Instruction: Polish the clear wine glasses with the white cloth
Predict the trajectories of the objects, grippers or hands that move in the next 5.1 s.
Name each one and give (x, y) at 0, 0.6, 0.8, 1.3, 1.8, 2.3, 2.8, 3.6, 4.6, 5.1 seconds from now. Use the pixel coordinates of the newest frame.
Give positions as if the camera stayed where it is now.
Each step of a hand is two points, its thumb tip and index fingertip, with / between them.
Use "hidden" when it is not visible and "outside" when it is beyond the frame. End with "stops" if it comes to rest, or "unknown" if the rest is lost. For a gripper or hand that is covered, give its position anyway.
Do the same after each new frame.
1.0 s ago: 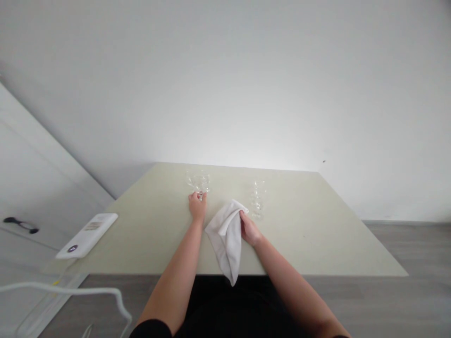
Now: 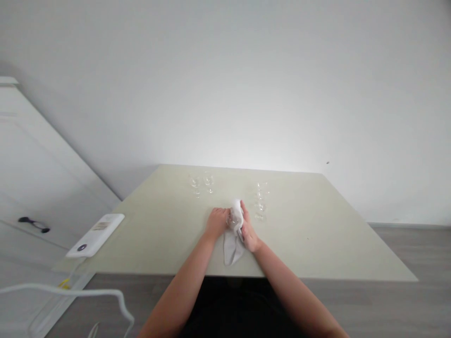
white cloth: (234, 235) (236, 242) stops
right hand: (238, 227)/(231, 218) (238, 218)/(239, 214) (232, 227)/(232, 218) (235, 226)/(236, 218) (235, 224)/(238, 214) (238, 222)/(239, 212) (241, 218)/(240, 214) (238, 221)/(237, 218) (236, 223)/(237, 212) (236, 223)/(238, 212)

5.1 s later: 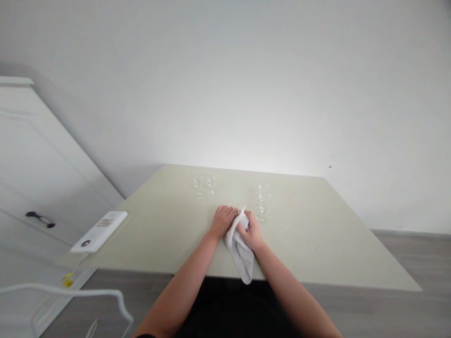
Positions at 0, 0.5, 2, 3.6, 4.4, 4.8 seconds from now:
right hand: (237, 225)/(239, 214) (246, 216)/(246, 218) (245, 220)/(244, 208) (244, 218)/(238, 224) (235, 227)/(236, 219) (245, 215)/(239, 219)

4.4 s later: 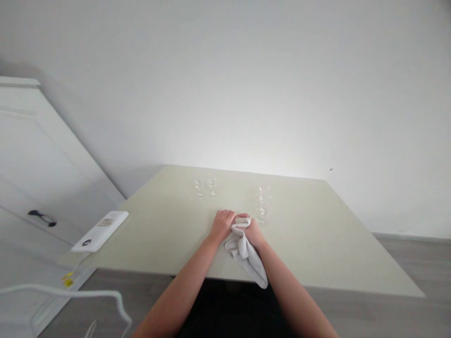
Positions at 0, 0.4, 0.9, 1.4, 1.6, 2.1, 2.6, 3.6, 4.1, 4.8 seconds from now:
white cloth: (244, 249) (245, 249) (243, 241) (242, 241) (240, 242) (240, 245) (241, 246) (242, 246) (240, 235) (240, 234)
clear wine glass: (235, 221) (235, 217) (234, 215) (233, 216) (232, 212) (233, 214) (235, 215) (235, 215) (225, 208) (223, 204)
left hand: (234, 218)/(235, 221) (233, 215)/(232, 211) (237, 219)/(235, 215) (236, 217)/(234, 208) (231, 212)/(234, 205) (236, 218)/(233, 205) (231, 213)/(237, 208) (232, 215)/(239, 209) (220, 203)/(222, 200) (228, 206)/(220, 197)
right hand: (235, 229)/(236, 220) (245, 217)/(239, 220) (244, 218)/(240, 212) (233, 227)/(233, 219) (234, 225)/(233, 220) (232, 227)/(232, 233) (233, 228)/(230, 233) (235, 228)/(233, 236) (241, 217)/(235, 219) (237, 222)/(236, 218)

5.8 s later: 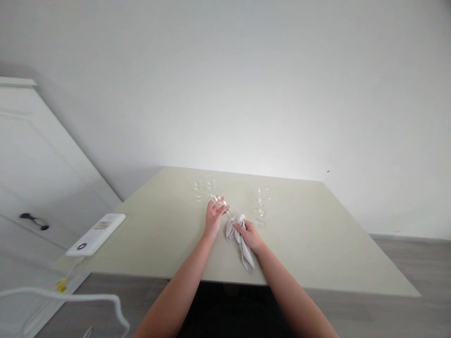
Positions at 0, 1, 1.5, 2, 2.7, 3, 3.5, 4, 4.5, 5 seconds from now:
white cloth: (240, 239) (238, 246) (238, 245) (239, 246) (239, 246) (238, 245) (238, 244) (242, 231) (242, 238) (244, 240)
clear wine glass: (221, 204) (237, 202) (245, 198) (249, 197) stops
clear wine glass: (211, 187) (211, 187) (211, 187) (211, 187) (211, 187) (211, 187) (211, 187) (214, 188) (240, 212) (242, 222)
left hand: (224, 206)/(218, 198) (238, 221)/(241, 216) (244, 215)/(248, 206) (245, 216)/(248, 206) (245, 215)/(248, 205) (231, 203)/(228, 196) (222, 197)/(221, 192) (218, 197)/(221, 196) (241, 217)/(238, 211) (250, 228)/(250, 224)
right hand: (235, 225)/(235, 229) (230, 235)/(233, 240) (230, 234)/(230, 239) (230, 234)/(232, 238) (230, 234)/(232, 238) (230, 233)/(232, 238) (233, 230)/(233, 236) (250, 216)/(237, 221) (247, 217)/(235, 217) (239, 223)/(232, 223)

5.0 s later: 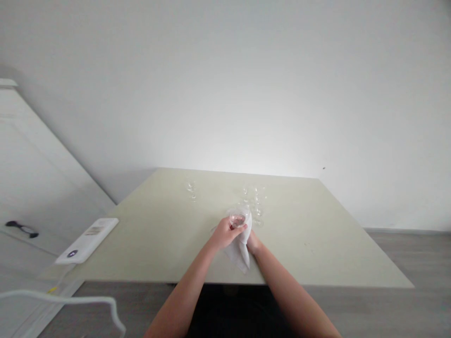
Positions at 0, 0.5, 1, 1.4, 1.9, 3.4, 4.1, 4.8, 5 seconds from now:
white cloth: (241, 239) (248, 234) (239, 231) (237, 235) (238, 235) (236, 239) (237, 236) (237, 232) (234, 241)
left hand: (247, 228)/(247, 224) (242, 231)/(235, 217) (221, 224)/(224, 223) (226, 223)/(228, 224) (229, 223)/(233, 218) stops

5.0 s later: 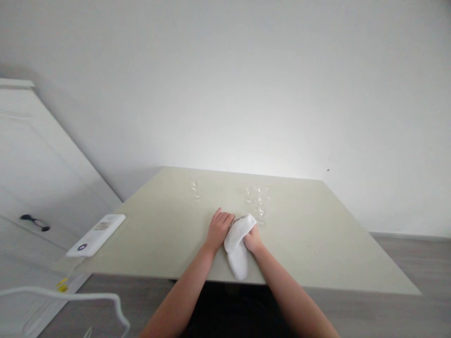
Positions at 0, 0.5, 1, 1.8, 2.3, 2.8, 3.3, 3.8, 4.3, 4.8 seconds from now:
right hand: (241, 229)/(238, 226) (231, 238)/(236, 215) (239, 227)/(237, 218) (236, 230)/(236, 223) (237, 228)/(237, 222) (238, 228)/(237, 224) (237, 228)/(236, 224) (235, 232)/(235, 226) (239, 227)/(239, 226) (231, 235)/(232, 223)

